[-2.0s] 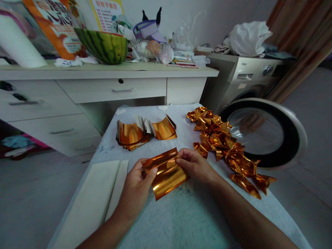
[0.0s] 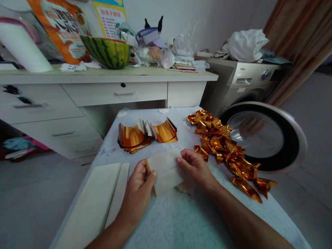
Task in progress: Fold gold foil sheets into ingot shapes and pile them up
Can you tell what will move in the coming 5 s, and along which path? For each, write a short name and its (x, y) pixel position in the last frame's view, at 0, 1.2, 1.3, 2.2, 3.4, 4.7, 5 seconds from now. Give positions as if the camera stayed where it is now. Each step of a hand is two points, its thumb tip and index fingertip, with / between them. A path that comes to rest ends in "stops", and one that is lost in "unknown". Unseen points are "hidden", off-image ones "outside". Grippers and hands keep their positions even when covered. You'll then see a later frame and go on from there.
gold foil sheet with white backing: (166, 173) (167, 165) (167, 165) (166, 169) stops
right hand: (177, 158)/(180, 163) (180, 165)/(176, 163) (179, 170)/(176, 165) (174, 182)/(174, 174) (173, 168)/(174, 168) stops

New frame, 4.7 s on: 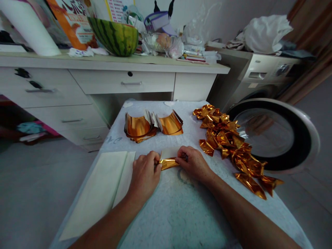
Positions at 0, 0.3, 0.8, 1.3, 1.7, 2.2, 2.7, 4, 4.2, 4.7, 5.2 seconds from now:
gold foil sheet with white backing: (169, 160) (169, 159) (169, 159) (168, 158) (168, 158) (173, 155) (175, 156) (173, 160) (173, 162) (172, 161) (170, 160)
left hand: (158, 164)/(159, 162) (158, 164)/(159, 156) (158, 163)/(159, 156) (159, 162)/(160, 157) (161, 161)/(161, 162) (162, 160)/(162, 162) (164, 158)/(165, 155) (162, 162)/(164, 165) (164, 163)/(166, 167) (162, 164)/(162, 165) (160, 163)/(160, 165)
right hand: (177, 159)/(179, 159) (177, 159)/(179, 160) (177, 159)/(179, 159) (177, 159)/(179, 159) (177, 159)/(178, 159) (178, 158)/(181, 143) (180, 156)/(184, 154) (176, 165)/(177, 158) (175, 164)/(177, 162) (174, 164)/(176, 161) (172, 164)/(174, 161)

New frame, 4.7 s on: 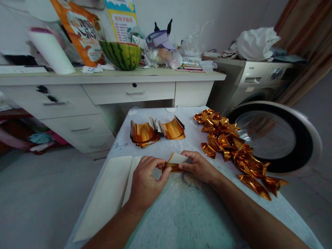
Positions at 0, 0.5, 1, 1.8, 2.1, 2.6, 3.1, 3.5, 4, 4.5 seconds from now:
gold foil sheet with white backing: (176, 163) (174, 163) (178, 162) (179, 162) (178, 163) (176, 160) (176, 156) (176, 156) (175, 156) (174, 161)
left hand: (167, 167)/(166, 167) (165, 166)/(165, 168) (169, 163)/(170, 168) (171, 164)/(171, 165) (170, 163)/(170, 166) (167, 159)/(168, 161) (164, 158)/(165, 160) (164, 158)/(165, 162) (164, 163)/(163, 170) (161, 166)/(161, 169)
right hand: (178, 167)/(180, 164) (176, 167)/(178, 164) (180, 166)/(180, 161) (180, 166)/(182, 163) (179, 165)/(181, 162) (181, 163)/(180, 155) (181, 159)/(176, 156) (180, 159)/(177, 156) (181, 159)/(184, 147) (184, 159)/(184, 147)

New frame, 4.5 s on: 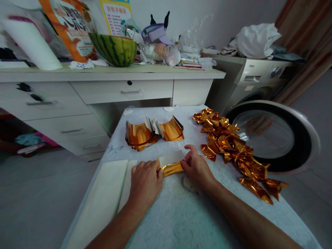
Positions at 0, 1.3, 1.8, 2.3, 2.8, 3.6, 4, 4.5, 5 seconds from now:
left hand: (159, 168)/(159, 172) (161, 173)/(171, 171) (161, 172)/(164, 172) (159, 173)/(163, 171) (159, 174)/(162, 174) (158, 174)/(166, 169) (158, 174)/(166, 168) (158, 174)/(167, 168) (160, 174)/(169, 171)
right hand: (183, 161)/(183, 147) (174, 166)/(172, 169) (169, 168)/(173, 167) (165, 171)/(172, 166) (169, 170)/(173, 167) (170, 170)/(173, 163) (181, 167)/(181, 155) (189, 164)/(188, 154) (179, 173)/(175, 171)

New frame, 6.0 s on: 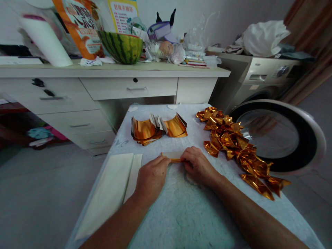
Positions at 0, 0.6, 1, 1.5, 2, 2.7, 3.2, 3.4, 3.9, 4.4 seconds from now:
left hand: (165, 164)/(172, 162) (166, 167)/(169, 170) (175, 174)/(177, 172) (172, 172)/(175, 173) (178, 170)/(179, 173) (176, 168)/(177, 172) (174, 168)/(176, 172) (174, 167)/(176, 171) (174, 168)/(179, 166) (174, 169)/(180, 165)
right hand: (188, 162)/(182, 164) (185, 169)/(179, 170) (182, 168)/(178, 170) (183, 168)/(182, 169) (183, 166)/(183, 169) (185, 165)/(186, 166) (185, 164)/(186, 166) (183, 164)/(185, 166) (183, 164)/(185, 166) (179, 165)/(185, 161)

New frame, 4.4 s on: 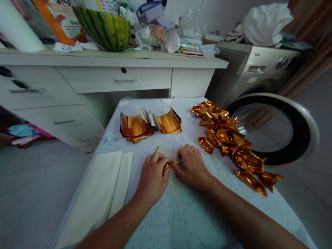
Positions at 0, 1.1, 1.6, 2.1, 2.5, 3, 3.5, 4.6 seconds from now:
left hand: (167, 167)/(174, 163) (167, 168)/(173, 162) (165, 169)/(173, 163) (163, 170)/(173, 163) (163, 171)/(174, 164) (155, 161)/(159, 150) (158, 161)/(158, 144) (163, 157)/(159, 147)
right hand: (173, 162)/(178, 159) (173, 161)/(181, 146) (173, 163)/(179, 144) (181, 161)/(180, 144) (177, 160)/(178, 156) (174, 163)/(174, 154) (176, 164)/(174, 154) (177, 150)/(180, 158)

